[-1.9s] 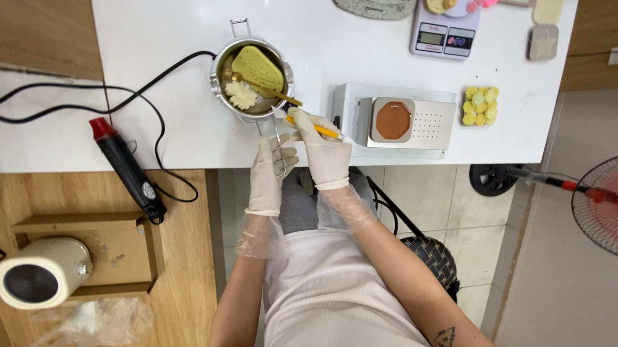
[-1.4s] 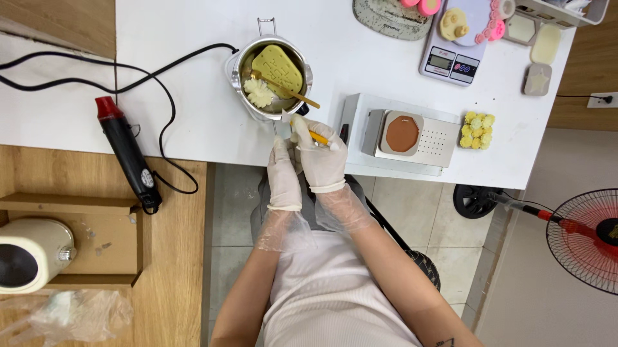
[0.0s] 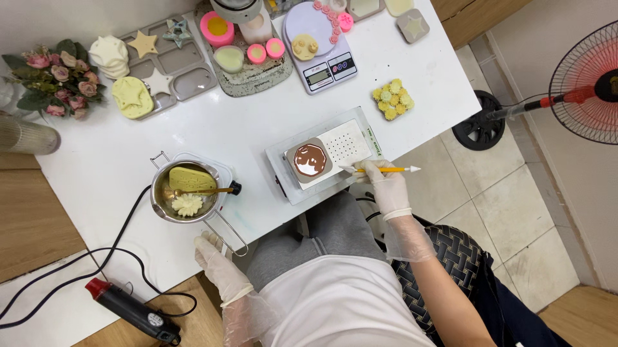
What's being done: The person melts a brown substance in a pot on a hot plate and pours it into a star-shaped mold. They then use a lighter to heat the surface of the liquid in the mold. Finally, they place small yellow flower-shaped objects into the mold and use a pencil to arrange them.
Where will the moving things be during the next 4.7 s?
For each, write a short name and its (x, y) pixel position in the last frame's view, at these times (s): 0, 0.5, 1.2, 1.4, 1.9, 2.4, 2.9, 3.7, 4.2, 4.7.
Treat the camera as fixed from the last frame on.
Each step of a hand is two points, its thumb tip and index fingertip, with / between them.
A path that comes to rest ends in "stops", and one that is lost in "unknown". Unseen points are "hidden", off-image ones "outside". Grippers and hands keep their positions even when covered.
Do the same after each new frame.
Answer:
yellow pencil-like craft tool: (384, 170) (371, 169) (236, 212) (248, 218) (308, 216) (419, 92) outside outside (428, 33) (416, 60)
left hand: (198, 238)/(204, 236) (192, 243)/(200, 236) (223, 224)/(246, 209) (222, 224)/(246, 211) (191, 255)/(188, 250) (245, 163)/(247, 138) (282, 40)/(290, 51) (290, 48)/(291, 61) (344, 36)/(335, 50) (444, 41)/(423, 48)
right hand: (367, 162)/(361, 164) (366, 159)/(356, 165) (221, 215)/(225, 208) (237, 220)/(236, 212) (288, 217)/(283, 211) (387, 95)/(378, 112) outside/(457, 14) (448, 0)/(438, 25) (421, 44)/(419, 54) (419, 70)/(412, 61)

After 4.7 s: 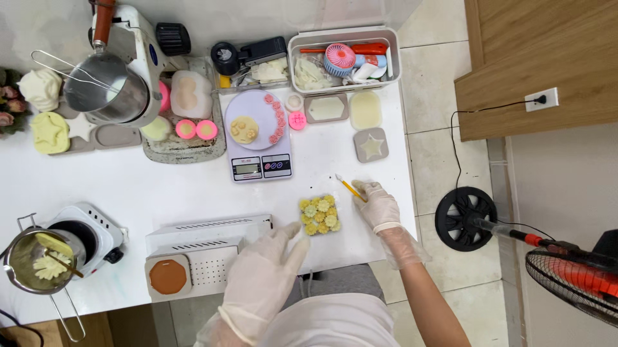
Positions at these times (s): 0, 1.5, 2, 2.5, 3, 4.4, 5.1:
round cream wax disc with flower decorations: (244, 129) (244, 129) (244, 129) (240, 127) (243, 136) (216, 275) (223, 275)
left hand: (301, 244)/(297, 228) outside outside outside/(208, 346) outside/(200, 330) outside/(195, 335) outside/(217, 329)
right hand: (357, 198)/(357, 183) (331, 206)/(337, 194) (264, 172)/(275, 138) (236, 148)/(237, 114) (238, 148)/(241, 122) (214, 297)/(193, 259) (332, 215)/(332, 197)

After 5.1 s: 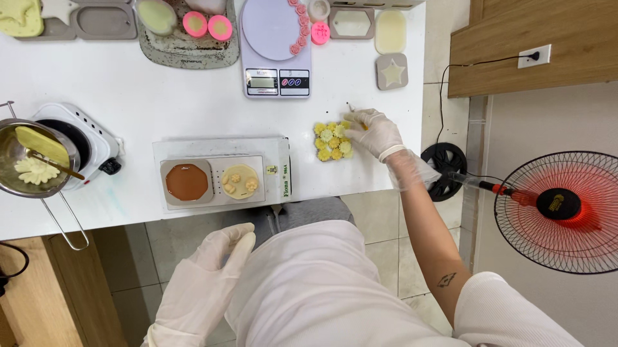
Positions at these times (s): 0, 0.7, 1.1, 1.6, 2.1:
small pale yellow wax flower: (339, 131) (341, 122) (290, 28) (278, 9) (278, 2)
left hand: (253, 238)/(245, 226) (264, 235)/(256, 223) (256, 236)/(249, 226) (248, 216)/(242, 217) (249, 206)/(243, 208)
right hand: (347, 135)/(347, 118) (336, 128)/(346, 118) (291, 39)/(293, 20) (285, 24)/outside (276, 18)/outside

